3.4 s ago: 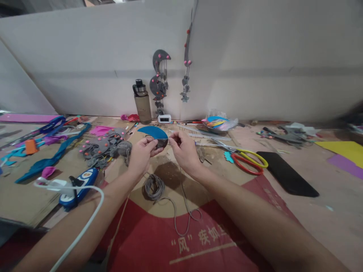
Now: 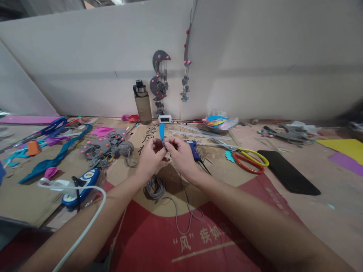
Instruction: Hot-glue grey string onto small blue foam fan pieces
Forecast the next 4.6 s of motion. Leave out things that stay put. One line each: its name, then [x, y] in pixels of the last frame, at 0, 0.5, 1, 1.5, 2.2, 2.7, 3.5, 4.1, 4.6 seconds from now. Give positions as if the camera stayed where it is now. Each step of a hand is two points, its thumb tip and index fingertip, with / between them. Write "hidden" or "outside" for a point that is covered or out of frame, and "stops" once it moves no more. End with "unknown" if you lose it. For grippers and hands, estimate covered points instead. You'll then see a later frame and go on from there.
blue foam crescent piece: [162, 134] [171, 134] [170, 133] [158, 132] [157, 133] [155, 133] [159, 134] [158, 132] [156, 134]
coil of grey string: [154, 188] [155, 188] [154, 188] [154, 187] [162, 189] [156, 187] stops
left hand: [169, 146]/[164, 144] [165, 144]/[163, 141] [163, 142]/[161, 141] [153, 139]/[151, 139] stops
right hand: [167, 143]/[164, 144] [167, 144]/[167, 144] [167, 145]/[163, 146] [158, 158]/[155, 160] [189, 147]/[181, 153] [167, 181]/[165, 184] [168, 179]/[164, 179] [174, 178]/[169, 177] [176, 171]/[172, 171]

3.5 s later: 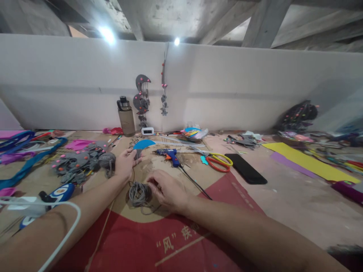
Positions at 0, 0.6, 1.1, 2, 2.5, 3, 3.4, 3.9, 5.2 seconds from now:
blue foam crescent piece: [143, 144] [142, 142] [140, 145] [144, 140] [147, 144] [149, 144] stops
blue hot glue gun: [170, 156] [170, 156] [170, 156] [174, 143] [166, 144] [165, 148] stops
left hand: [137, 150]/[135, 150] [137, 149]/[135, 150] [136, 150]/[133, 151] [140, 145]/[139, 146] [146, 148]/[145, 149] stops
right hand: [151, 184]/[147, 184] [156, 182]/[152, 182] [159, 175]/[154, 175] [173, 154]/[175, 149] [163, 154]/[163, 151] stops

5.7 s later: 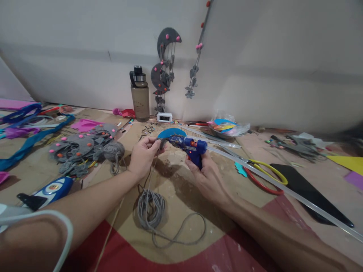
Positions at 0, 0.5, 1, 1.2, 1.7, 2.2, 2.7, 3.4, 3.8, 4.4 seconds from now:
blue foam crescent piece: [169, 134] [168, 132] [166, 130] [165, 130] [175, 131] [174, 131] [174, 132] [176, 134] stops
blue hot glue gun: [192, 147] [194, 147] [192, 146] [192, 145] [177, 153] stops

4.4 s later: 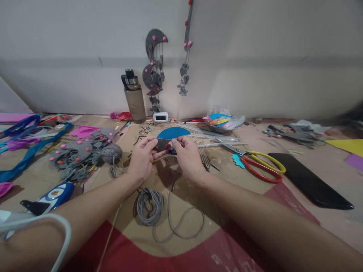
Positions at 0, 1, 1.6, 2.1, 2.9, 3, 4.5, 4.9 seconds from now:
blue foam crescent piece: [171, 134] [169, 135] [168, 134] [170, 134] [161, 138] [161, 138] [148, 134] [148, 134]
blue hot glue gun: [172, 150] [172, 150] [172, 150] [172, 150] [172, 150] [172, 150] [172, 150] [185, 152]
left hand: [159, 140]/[158, 139] [157, 141]/[159, 140] [157, 141]/[160, 141] [160, 143]/[160, 140] [166, 150]/[164, 145] [164, 147]/[163, 147] [156, 141]/[153, 143] [155, 141]/[153, 142]
right hand: [172, 138]/[171, 142] [169, 141]/[169, 144] [169, 141]/[169, 145] [171, 139]/[170, 143] [167, 143]/[164, 145] [166, 144]/[162, 146] [180, 142]/[181, 139] [186, 158]/[191, 158]

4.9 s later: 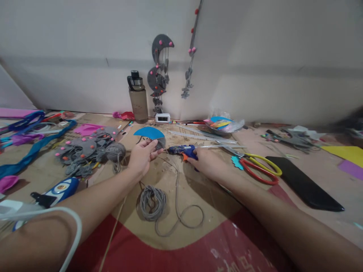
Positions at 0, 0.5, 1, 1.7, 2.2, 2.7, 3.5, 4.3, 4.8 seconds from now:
blue hot glue gun: [187, 153] [195, 140] [183, 146] [182, 147] [182, 147] [182, 147] [185, 147] [189, 145] [191, 145]
left hand: [159, 140]/[156, 141] [158, 140]/[155, 142] [163, 142]/[158, 145] [165, 144]/[160, 146] [164, 144]/[160, 146] [164, 144]/[160, 146] [162, 142]/[158, 145] [160, 140]/[157, 144] [160, 140]/[157, 143]
right hand: [187, 159]/[192, 158] [194, 151]/[193, 146] [178, 157]/[175, 158] [178, 157]/[177, 159] [178, 158]/[178, 159] [179, 157]/[178, 159] [181, 157]/[183, 164] [183, 156]/[184, 160] [184, 155]/[184, 161]

